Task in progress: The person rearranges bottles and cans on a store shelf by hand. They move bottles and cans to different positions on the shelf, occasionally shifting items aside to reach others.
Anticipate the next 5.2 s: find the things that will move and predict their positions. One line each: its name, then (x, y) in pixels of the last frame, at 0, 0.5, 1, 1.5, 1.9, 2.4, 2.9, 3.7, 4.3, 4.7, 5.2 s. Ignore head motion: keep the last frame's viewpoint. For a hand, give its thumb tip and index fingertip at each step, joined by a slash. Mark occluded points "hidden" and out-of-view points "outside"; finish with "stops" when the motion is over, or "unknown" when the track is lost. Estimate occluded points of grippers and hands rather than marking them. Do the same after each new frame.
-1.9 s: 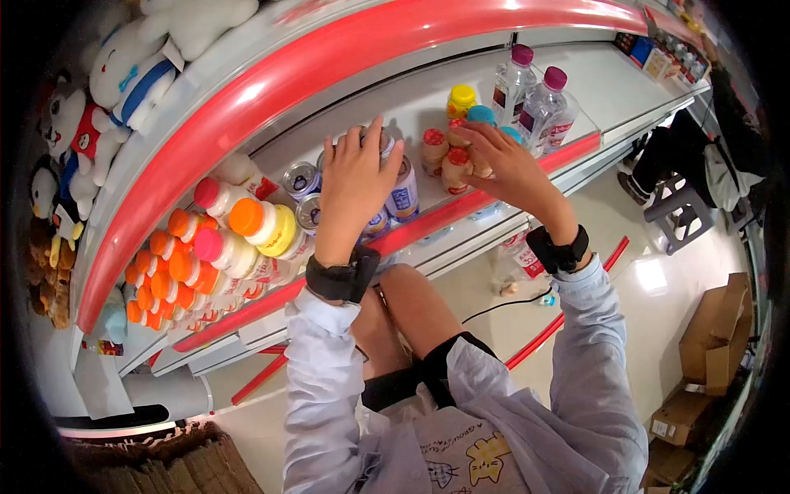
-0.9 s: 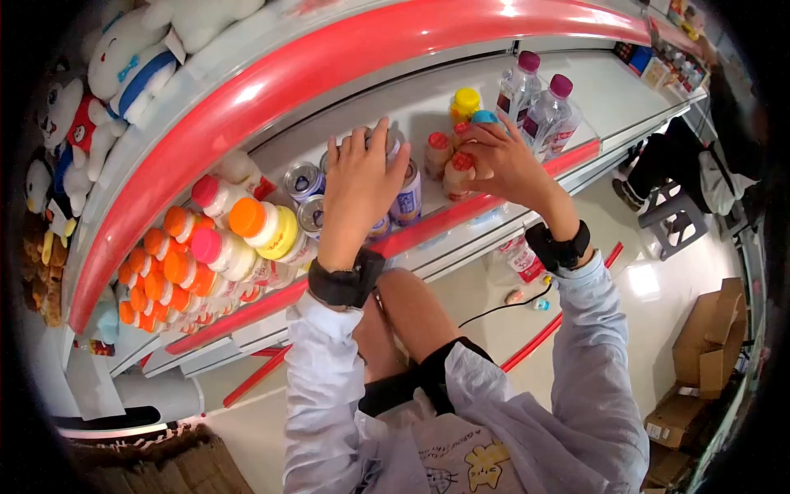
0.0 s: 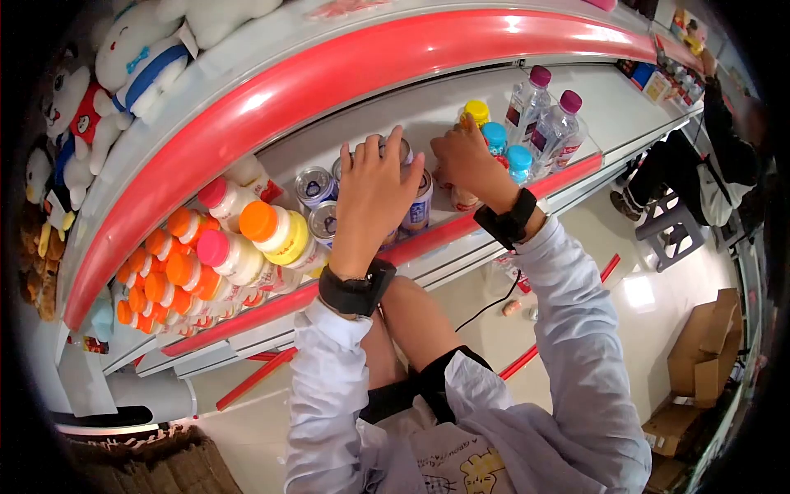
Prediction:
small red-capped yogurt bottle: hidden hidden hidden (485, 142) (479, 122) (482, 144) (456, 130) (482, 145) stops
small red-capped yogurt bottle: (447, 168) (447, 170) (450, 164) (454, 159) (454, 159) (454, 159) (454, 159) (454, 159) (451, 164) (455, 155) (453, 153)
right hand: (437, 173)/(442, 154) (443, 170)/(448, 151) (440, 157)/(443, 146) (487, 143)/(484, 132) (480, 118)/(482, 112) (481, 147)/(478, 132) (454, 138)/(451, 127) (483, 121)/(479, 113) (457, 180)/(447, 145) (450, 198)/(439, 165) (454, 194)/(440, 170)

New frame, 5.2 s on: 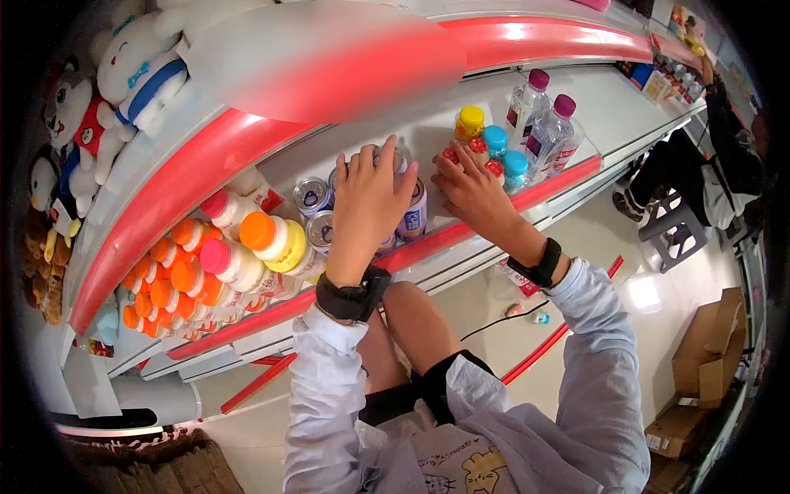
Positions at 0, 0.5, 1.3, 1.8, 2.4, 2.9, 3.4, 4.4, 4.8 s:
blue and white can: (413, 212) (413, 212) (413, 212) (413, 212) (413, 212) (408, 210) (432, 202) (422, 225) (422, 225)
blue and white can: (400, 162) (400, 162) (400, 162) (400, 162) (400, 162) (400, 162) (400, 162) (409, 168) (414, 151)
blue and white can: (386, 243) (386, 243) (386, 243) (386, 243) (386, 243) (386, 243) (386, 243) (386, 243) (371, 232)
left hand: (412, 169)/(391, 138) (411, 169)/(392, 140) (411, 169)/(390, 137) (410, 168)/(392, 138) (409, 166)/(391, 139) (383, 168)/(367, 152) (382, 167)/(366, 155) (376, 172)/(368, 167) (340, 175)/(340, 146)
right hand: (450, 201)/(436, 177) (463, 168)/(458, 135) (475, 116)/(468, 95) (479, 122)/(472, 105) (514, 183)/(505, 159) (400, 217)/(406, 177) (429, 200)/(424, 156) (398, 164)/(409, 139) (370, 225)/(372, 187)

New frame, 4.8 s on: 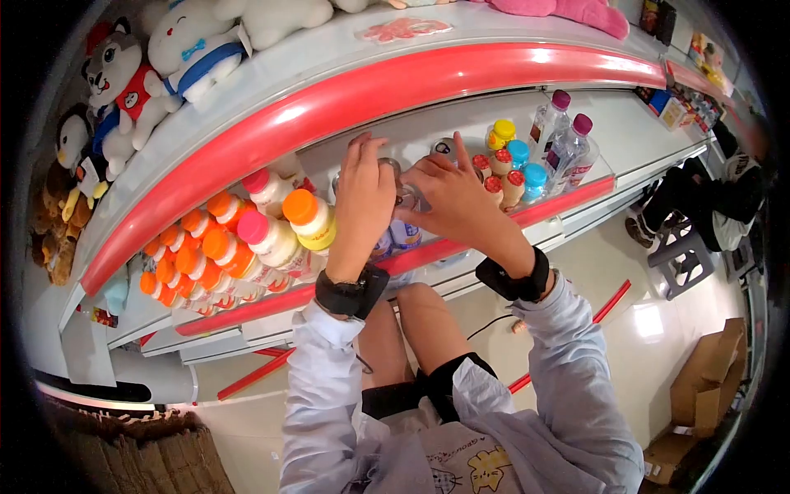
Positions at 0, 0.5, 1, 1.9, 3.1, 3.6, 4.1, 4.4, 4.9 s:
blue and white can: (457, 211) (457, 211) (457, 211) (457, 211) (472, 198) stops
blue and white can: (405, 220) (429, 208) (425, 219) (425, 219) (436, 206) (433, 212) stops
blue and white can: (389, 169) (389, 169) (390, 190) (410, 172) (422, 162) (416, 161) (402, 168) (419, 158) (418, 159)
left hand: (381, 166)/(382, 141) (378, 176)/(379, 154) (378, 172)/(372, 146) (379, 178)/(380, 162) (434, 213)/(441, 181) (424, 161)/(407, 144) (407, 149)/(397, 138) (435, 162)/(417, 148) (428, 157)/(410, 144)
right hand: (403, 214)/(408, 180) (427, 206)/(437, 177) (388, 183)/(382, 158) (416, 169)/(406, 144) (472, 195)/(476, 160) (451, 149)/(452, 130) (433, 151)/(436, 134) (439, 158)/(436, 136) (441, 155)/(440, 130)

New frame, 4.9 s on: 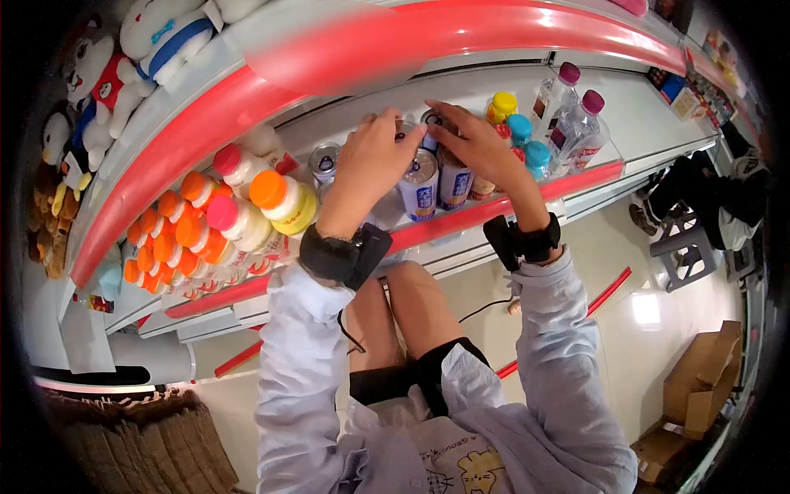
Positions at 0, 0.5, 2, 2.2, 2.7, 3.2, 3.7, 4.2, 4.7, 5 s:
blue and white can: (355, 219) (348, 214) (378, 208) stops
blue and white can: (326, 164) (326, 164) (354, 166) (356, 166) (364, 167) (360, 172) (358, 173) (354, 181) hidden hidden
yellow bottle with orange cap: (288, 205) (307, 228) (314, 235) (314, 233) (311, 222) (311, 223) (312, 224) (313, 220) (349, 223) (330, 201)
white bottle with pink cap: (243, 227) (243, 227) (243, 227) (243, 227) (243, 227) (243, 227) (243, 227) (243, 227) (243, 227) (260, 228)
left hand: (414, 130)/(395, 116) (295, 151)/(285, 138) (287, 165)/(281, 175) (289, 165)/(281, 177) (292, 168)/(282, 173) (293, 168)/(284, 169) (291, 167)/(283, 172) (289, 161)/(280, 166) (321, 146)/(308, 147) (264, 159)/(242, 159)
right hand: (430, 129)/(430, 101) (329, 218)/(335, 168) (353, 156)/(345, 133) (355, 157)/(350, 132) (354, 160)/(347, 137) (348, 161)/(338, 140) (349, 162)/(339, 148) (339, 175)/(336, 143) (346, 167)/(346, 143) (355, 170)/(344, 148)

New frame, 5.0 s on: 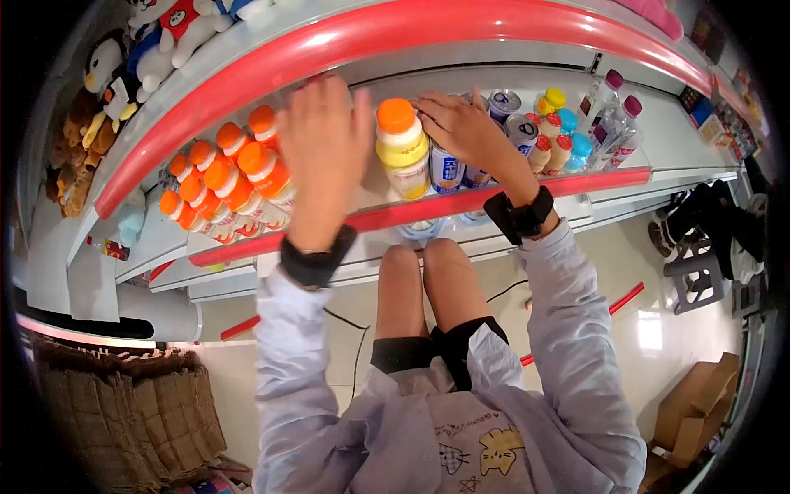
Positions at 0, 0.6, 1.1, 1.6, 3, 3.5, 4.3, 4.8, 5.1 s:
white bottle with pink cap: (324, 163) (364, 174) (351, 161) stops
white bottle with red cap: (309, 107) (309, 107) (310, 98) (333, 99) (381, 93) stops
white bottle with red cap: (330, 90) (330, 90) (330, 90) hidden (336, 108) (340, 108) (341, 106) (327, 106) (327, 106)
left hand: (362, 92)/(337, 90) (346, 100)/(337, 120) (323, 89)/(302, 91) (344, 96)/(330, 87) (326, 81)/(322, 76) (342, 90)/(332, 75) (335, 93)/(334, 79) (316, 88)/(313, 79) (300, 97)/(297, 90)

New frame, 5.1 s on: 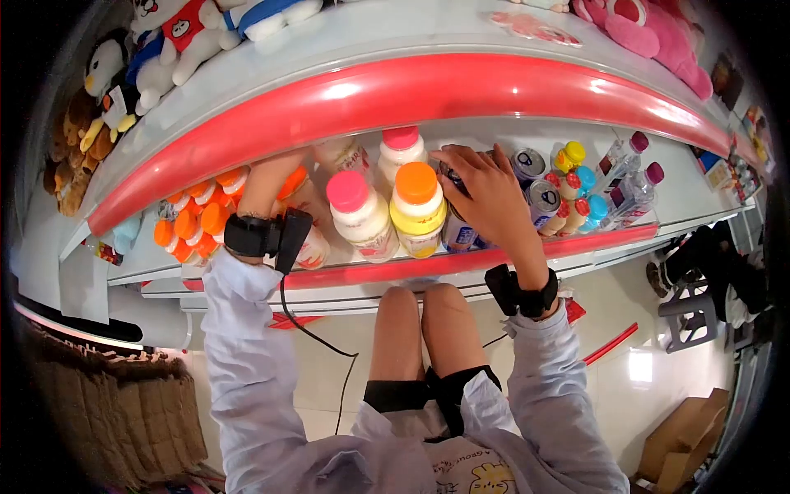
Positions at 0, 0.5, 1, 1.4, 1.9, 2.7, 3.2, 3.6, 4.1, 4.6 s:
orange bottle with orange cap: (293, 183) (293, 183) (293, 183) (293, 183) (293, 183) (293, 183) (273, 182) (299, 173) (309, 179) (298, 163)
left hand: (310, 137)/(307, 126) (355, 153)/(345, 142) (357, 145)/(343, 108) (360, 143)/(355, 132) (353, 150)/(347, 127) (309, 197)/(280, 189) (273, 155)/(265, 141) (306, 148)/(303, 136) (313, 158)/(298, 138) (249, 160)/(242, 153)
right hand: (444, 178)/(441, 152) (444, 180)/(445, 156) (448, 167)/(438, 139) (399, 210)/(407, 162) (396, 203)/(414, 166) stops

